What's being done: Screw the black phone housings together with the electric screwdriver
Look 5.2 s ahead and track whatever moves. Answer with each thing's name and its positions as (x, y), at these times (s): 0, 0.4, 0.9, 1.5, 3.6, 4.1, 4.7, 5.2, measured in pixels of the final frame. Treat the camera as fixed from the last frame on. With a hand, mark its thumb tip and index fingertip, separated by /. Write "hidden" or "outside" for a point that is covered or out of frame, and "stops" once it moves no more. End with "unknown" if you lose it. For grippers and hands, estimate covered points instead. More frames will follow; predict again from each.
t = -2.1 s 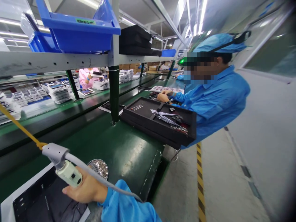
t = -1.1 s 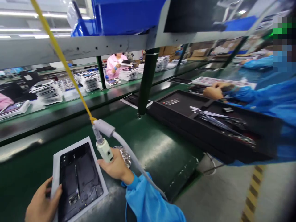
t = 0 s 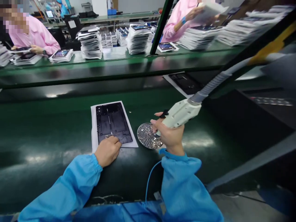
white electric screwdriver: (179, 115) (172, 113) (168, 113) (164, 113) (133, 110) (156, 122) (162, 122) (163, 122)
left hand: (117, 148)/(118, 148) (119, 146)/(118, 147) (112, 139)/(111, 136) (113, 140)/(112, 137) (112, 136)/(109, 134) (110, 139)/(110, 136) (114, 137)/(113, 137) (116, 143)/(115, 143)
right hand: (151, 120)/(155, 116) (146, 118)/(151, 113) (145, 118)/(149, 113) (144, 118)/(147, 114) (129, 122)/(132, 118) (138, 128)/(144, 134) (140, 128)/(141, 122) (140, 129)/(142, 126)

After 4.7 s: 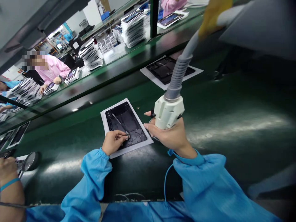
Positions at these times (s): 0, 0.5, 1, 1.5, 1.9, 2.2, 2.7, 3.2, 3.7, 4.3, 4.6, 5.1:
white electric screwdriver: (167, 112) (168, 112) (169, 112) (154, 114) (141, 117) (141, 121) (164, 105) (173, 100) (170, 102) (142, 114) (137, 119) (136, 122)
black housing on white sheet: (125, 125) (125, 125) (124, 126) (122, 123) stops
left hand: (127, 137)/(126, 137) (130, 142)/(130, 142) (131, 142)/(129, 144) (132, 142)/(136, 139) (134, 143)/(138, 140) (135, 143)/(138, 140) (134, 143)/(137, 140) (131, 143)/(135, 141) (130, 143)/(134, 141) (134, 142)/(134, 137) (135, 143)/(135, 138) (136, 143)/(136, 138)
right hand: (144, 123)/(145, 117) (144, 124)/(147, 121) (144, 125)/(149, 123) (130, 125)/(133, 118) (123, 127)/(126, 121) (124, 130)/(126, 125) (137, 119)/(141, 112) (148, 112)/(153, 105) (148, 113)/(152, 107) (124, 126)/(126, 119) (121, 129)/(123, 124) (121, 132)/(122, 125)

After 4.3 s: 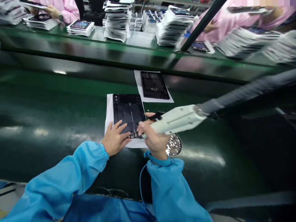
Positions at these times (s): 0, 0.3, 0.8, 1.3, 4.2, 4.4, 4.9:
white electric screwdriver: (177, 120) (160, 121) (158, 124) (197, 129) (150, 114) (169, 119) (211, 121)
black housing on white sheet: (129, 115) (130, 113) (130, 114) (131, 120) (79, 73) stops
black housing on white sheet: (154, 85) (154, 85) (154, 85) (154, 85) hidden (127, 109) (126, 119)
left hand: (130, 139)/(131, 133) (132, 140)/(131, 135) (132, 140)/(132, 135) (132, 145)/(131, 138) unknown
right hand: (143, 121)/(148, 116) (133, 123)/(137, 117) (131, 125)/(135, 119) (154, 126)/(162, 120) (146, 123)/(147, 113) (160, 123)/(158, 120) (179, 119)/(184, 115)

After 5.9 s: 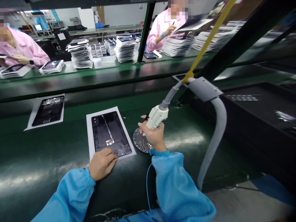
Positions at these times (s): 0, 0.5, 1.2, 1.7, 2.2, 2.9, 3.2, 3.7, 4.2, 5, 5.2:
white electric screwdriver: (156, 118) (192, 115) (151, 129) (151, 130) (155, 129) (155, 129) (145, 129) (134, 134) (134, 136) (159, 117) (154, 117)
left hand: (117, 158)/(118, 158) (114, 153)/(115, 152) (111, 145)/(111, 142) (113, 150)/(114, 147) (113, 156)/(114, 155) (114, 159)/(116, 157) (117, 157)/(119, 155) (117, 158)/(121, 156) (116, 159)/(121, 155) (113, 156)/(118, 154) (113, 156)/(117, 154)
right hand: (139, 122)/(141, 122) (157, 120)/(163, 115) (127, 136)/(130, 130) (128, 136)/(131, 131) (129, 136)/(133, 141) (129, 137)/(133, 135) (121, 136)/(124, 129) (113, 142)/(116, 136) (113, 143)/(116, 136) (136, 124)/(140, 118) (134, 124)/(137, 118)

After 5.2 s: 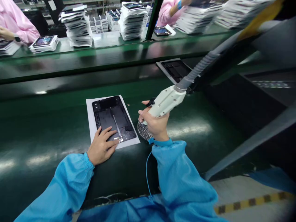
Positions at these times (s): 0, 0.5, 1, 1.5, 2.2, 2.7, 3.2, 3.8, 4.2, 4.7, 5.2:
white electric screwdriver: (166, 103) (160, 102) (167, 102) (134, 117) (134, 119) (135, 120) (132, 124) (138, 124) (134, 122) (121, 116) (113, 122)
black housing on white sheet: (113, 119) (114, 119) (111, 123) (110, 120) (109, 120) (108, 119) (108, 119) (107, 117) (108, 114) (112, 123) (112, 123)
left hand: (115, 143)/(119, 141) (115, 143)/(119, 141) (118, 142)/(120, 139) (121, 141)/(121, 135) (121, 142)/(122, 135) (123, 142)/(123, 136) (122, 141)/(123, 136) (122, 141)/(123, 136) (119, 140)/(121, 132) (94, 163)/(89, 150) (79, 180)/(76, 169)
right hand: (140, 110)/(144, 104) (137, 111)/(140, 106) (139, 112)/(144, 105) (112, 127)/(117, 120) (111, 128)/(117, 125) (112, 128)/(117, 126) (110, 130)/(118, 136) (115, 128)/(119, 125) (113, 126)/(116, 120) (107, 126)/(107, 121) (106, 127)/(107, 125)

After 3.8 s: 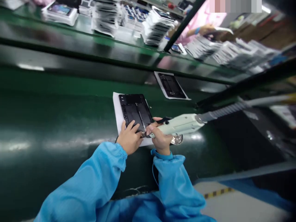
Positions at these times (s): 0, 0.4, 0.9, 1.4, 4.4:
white electric screwdriver: (179, 125) (171, 123) (156, 115) (147, 120) hidden
black housing on white sheet: (136, 113) (139, 110) (142, 119) stops
left hand: (143, 139)/(142, 134) (140, 137)/(140, 130) (113, 156)/(108, 143) (96, 172)/(94, 160) unknown
right hand: (149, 125)/(152, 123) (149, 123)/(150, 118) (145, 122)/(142, 117) (144, 123)/(140, 121) unknown

